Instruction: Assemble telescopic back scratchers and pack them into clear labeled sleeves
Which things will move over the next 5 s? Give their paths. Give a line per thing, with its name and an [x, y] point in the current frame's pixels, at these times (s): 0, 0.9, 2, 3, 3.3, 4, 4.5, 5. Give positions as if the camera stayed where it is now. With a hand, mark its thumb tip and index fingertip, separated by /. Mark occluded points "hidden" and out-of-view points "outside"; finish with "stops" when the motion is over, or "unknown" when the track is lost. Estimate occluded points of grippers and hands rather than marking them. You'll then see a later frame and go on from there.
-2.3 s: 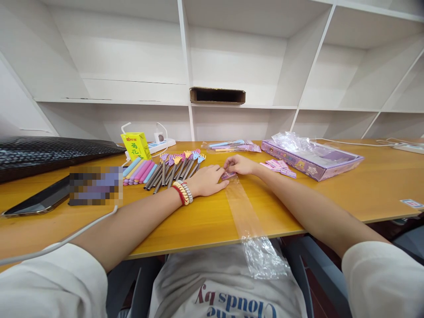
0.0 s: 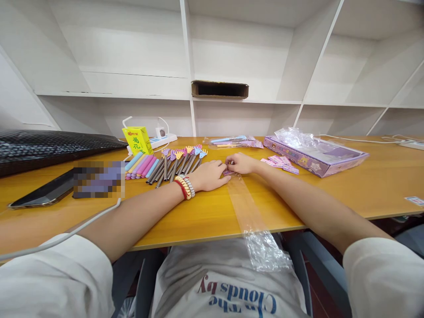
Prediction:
pink paper label: [229, 172] [229, 171] [230, 163] [243, 146] [255, 156] hidden hidden hidden
empty clear plastic sleeve: [250, 217] [248, 217] [247, 209] [253, 209] [259, 210] [257, 210] [257, 210] [260, 208]
left hand: [231, 178]/[225, 173] [231, 178]/[225, 173] [224, 166]/[229, 154] [224, 173]/[231, 159] [226, 174]/[233, 156] [226, 175]/[233, 165] [227, 174]/[232, 166] [225, 168]/[229, 159]
right hand: [228, 167]/[226, 169] [229, 170]/[226, 169] [230, 160]/[229, 160] [243, 143]/[245, 146] [255, 150]/[258, 153] [237, 152]/[240, 157] [235, 165]/[238, 166] [225, 167]/[224, 166]

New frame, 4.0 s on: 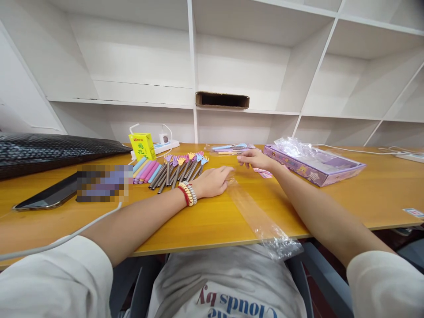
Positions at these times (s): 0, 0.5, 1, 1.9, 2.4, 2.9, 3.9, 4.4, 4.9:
empty clear plastic sleeve: [257, 218] [257, 218] [260, 216] [238, 228] [241, 227] [239, 226] [248, 223] [260, 216] [255, 214]
left hand: [227, 182]/[234, 172] [228, 181]/[233, 173] [226, 175]/[230, 166] [224, 177]/[223, 177] [225, 177]/[222, 177] [223, 178]/[222, 178] [223, 178]/[224, 177] [220, 176]/[223, 171] [219, 174]/[226, 168]
right hand: [238, 160]/[241, 165] [237, 172]/[239, 174] [226, 174]/[225, 173] [226, 177]/[232, 178] [226, 178]/[231, 178] [225, 178]/[231, 178] [225, 178]/[230, 179] [229, 176]/[227, 176] [232, 177]/[231, 178]

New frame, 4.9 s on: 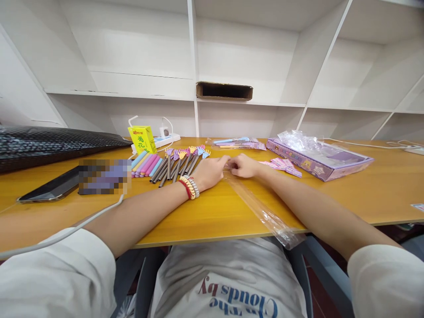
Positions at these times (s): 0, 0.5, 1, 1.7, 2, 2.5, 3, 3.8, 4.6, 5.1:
empty clear plastic sleeve: [257, 208] [244, 212] [239, 215] [243, 214] [240, 215] [238, 216] [243, 196] [230, 170] [239, 143] [319, 124]
left hand: [220, 167]/[227, 161] [225, 167]/[225, 163] [225, 168]/[224, 167] [225, 170]/[224, 171] [224, 168]/[224, 168] [223, 165]/[223, 163] [223, 159]/[227, 158] [230, 165]/[228, 151] [233, 172]/[234, 159] [232, 177]/[232, 175]
right hand: [234, 171]/[232, 172] [227, 168]/[230, 172] [226, 170]/[229, 172] [228, 172]/[231, 172] [226, 170]/[229, 171] [226, 168]/[232, 170] [228, 167]/[230, 166] [235, 143]/[239, 146] [240, 143]/[242, 144] [323, 116]/[321, 116]

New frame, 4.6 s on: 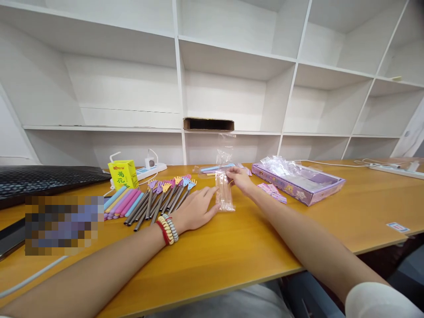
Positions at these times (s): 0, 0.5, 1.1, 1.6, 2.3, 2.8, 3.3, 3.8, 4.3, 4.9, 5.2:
empty clear plastic sleeve: [225, 173] [295, 152] [282, 166] hidden hidden hidden hidden hidden hidden hidden hidden
purple back scratcher in labeled sleeve: hidden hidden hidden hidden [227, 172] [226, 184] [226, 184] [229, 187] [231, 190] [233, 189] [233, 185]
left hand: [219, 206]/[221, 191] [219, 211]/[220, 208] [220, 212]/[219, 211] [222, 215]/[217, 214] [221, 214]/[217, 214] [218, 208]/[215, 203] [210, 199]/[213, 193] [215, 200]/[217, 192] [218, 204]/[217, 203] [223, 210]/[227, 201] [220, 206]/[227, 195]
right hand: [226, 173]/[228, 174] [297, 145]/[295, 145] [283, 155]/[285, 160] [228, 175]/[226, 169] [240, 167]/[236, 165] [240, 181]/[235, 181] [242, 178]/[235, 177] [244, 181]/[239, 179] [245, 183]/[239, 181] [246, 182]/[242, 181] [246, 179]/[242, 179]

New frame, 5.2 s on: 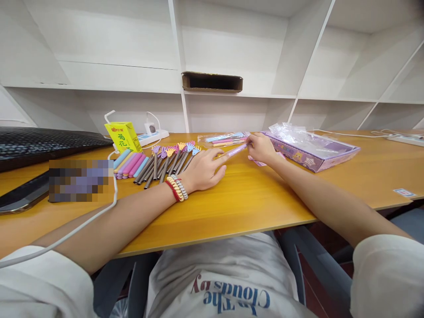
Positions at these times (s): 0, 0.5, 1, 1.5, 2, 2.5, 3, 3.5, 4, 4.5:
left hand: [224, 169]/[231, 159] [220, 173]/[230, 165] [224, 168]/[221, 168] [224, 168]/[219, 167] [223, 165]/[216, 165] [223, 165]/[218, 163] [221, 167]/[216, 166] [223, 169]/[219, 167] stops
right hand: [251, 145]/[246, 145] [251, 143]/[246, 142] [250, 143]/[245, 143] [248, 145]/[243, 145] [248, 138]/[245, 134] [241, 149]/[239, 132] [246, 146]/[245, 129] stops

